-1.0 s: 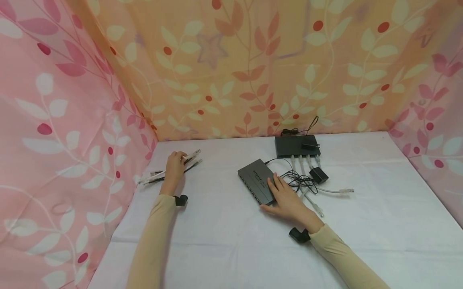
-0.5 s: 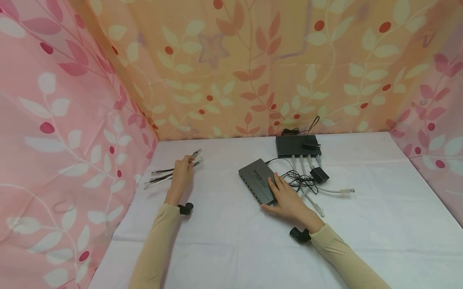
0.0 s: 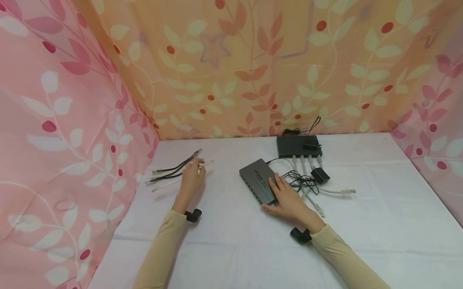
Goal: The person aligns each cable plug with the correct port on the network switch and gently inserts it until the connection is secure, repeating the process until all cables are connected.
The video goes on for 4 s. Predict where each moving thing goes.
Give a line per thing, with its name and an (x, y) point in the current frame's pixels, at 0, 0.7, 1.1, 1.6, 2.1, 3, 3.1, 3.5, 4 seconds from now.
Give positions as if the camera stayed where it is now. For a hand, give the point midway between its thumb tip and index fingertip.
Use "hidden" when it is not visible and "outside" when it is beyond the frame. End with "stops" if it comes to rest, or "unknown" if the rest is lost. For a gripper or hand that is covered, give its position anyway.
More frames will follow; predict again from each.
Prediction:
white ethernet cable: (182, 178) (198, 187) (203, 192) (207, 199) (209, 204) (222, 220) (223, 221) (227, 223) (229, 223)
left hand: (202, 165) (218, 174) (223, 180) (228, 186) (236, 190) (251, 206) (252, 207) (254, 208) (257, 207)

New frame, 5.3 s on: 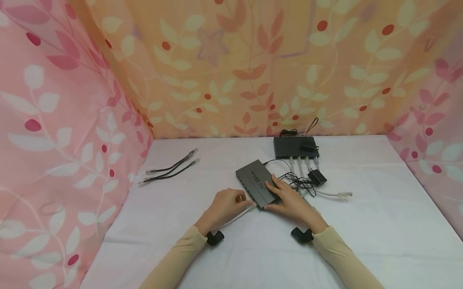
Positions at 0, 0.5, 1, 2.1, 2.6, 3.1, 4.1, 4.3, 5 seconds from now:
black ethernet cable: (173, 169) (173, 169) (173, 169) (174, 169) (174, 169) (175, 168) (184, 181) (189, 184) (197, 196)
left hand: (248, 205) (222, 185) (202, 173) (182, 160) (183, 161) (183, 161) (197, 168) (202, 171) (213, 181)

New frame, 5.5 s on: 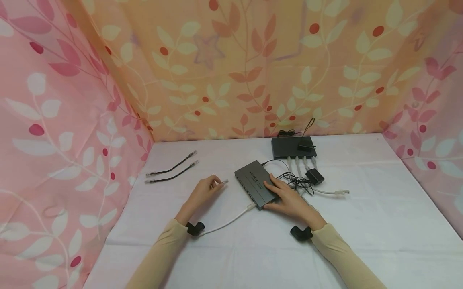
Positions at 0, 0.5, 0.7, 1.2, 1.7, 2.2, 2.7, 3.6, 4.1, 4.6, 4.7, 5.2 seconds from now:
black ethernet cable: (203, 199) (208, 205) (211, 206) (214, 210) (218, 212) stops
left hand: (221, 186) (229, 192) (231, 194) (235, 198) (240, 201) (243, 202) (244, 203) (245, 201) (245, 201) (245, 201) (245, 201) (232, 191)

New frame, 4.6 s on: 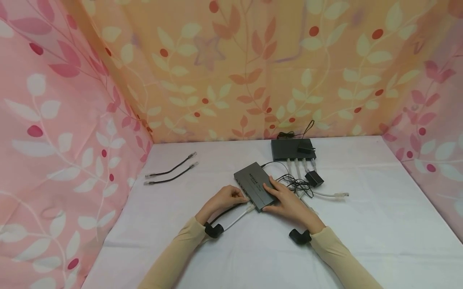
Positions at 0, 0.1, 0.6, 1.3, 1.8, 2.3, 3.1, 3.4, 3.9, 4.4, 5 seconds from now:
black ethernet cable: (172, 180) (172, 180) (172, 180) (172, 180) (172, 179) (172, 179) (174, 181) (176, 182) (182, 187) (192, 198) (202, 206)
left hand: (244, 203) (244, 203) (231, 193) (199, 169) (189, 165) (190, 167) (192, 168) (194, 169) (201, 172) (213, 184) (223, 194)

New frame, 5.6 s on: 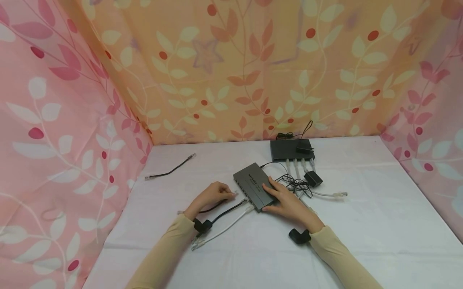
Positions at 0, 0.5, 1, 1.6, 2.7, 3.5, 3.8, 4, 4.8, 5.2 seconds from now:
left hand: (232, 199) (237, 199) (238, 199) (239, 196) (241, 196) (232, 188) (220, 177) (210, 170) (193, 159) (189, 157)

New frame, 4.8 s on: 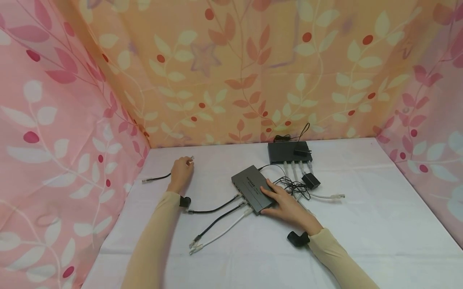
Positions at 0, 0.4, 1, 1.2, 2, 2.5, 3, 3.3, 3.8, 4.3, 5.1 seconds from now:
black ethernet cable: (169, 175) (169, 175) (169, 175) (169, 176) (173, 179) (174, 179) (178, 184) (182, 188) (190, 194) (198, 199) (204, 201)
left hand: (191, 162) (187, 160) (186, 163) (186, 164) (190, 167) (193, 168) (199, 176) (204, 180) (214, 185) (223, 190) (231, 192)

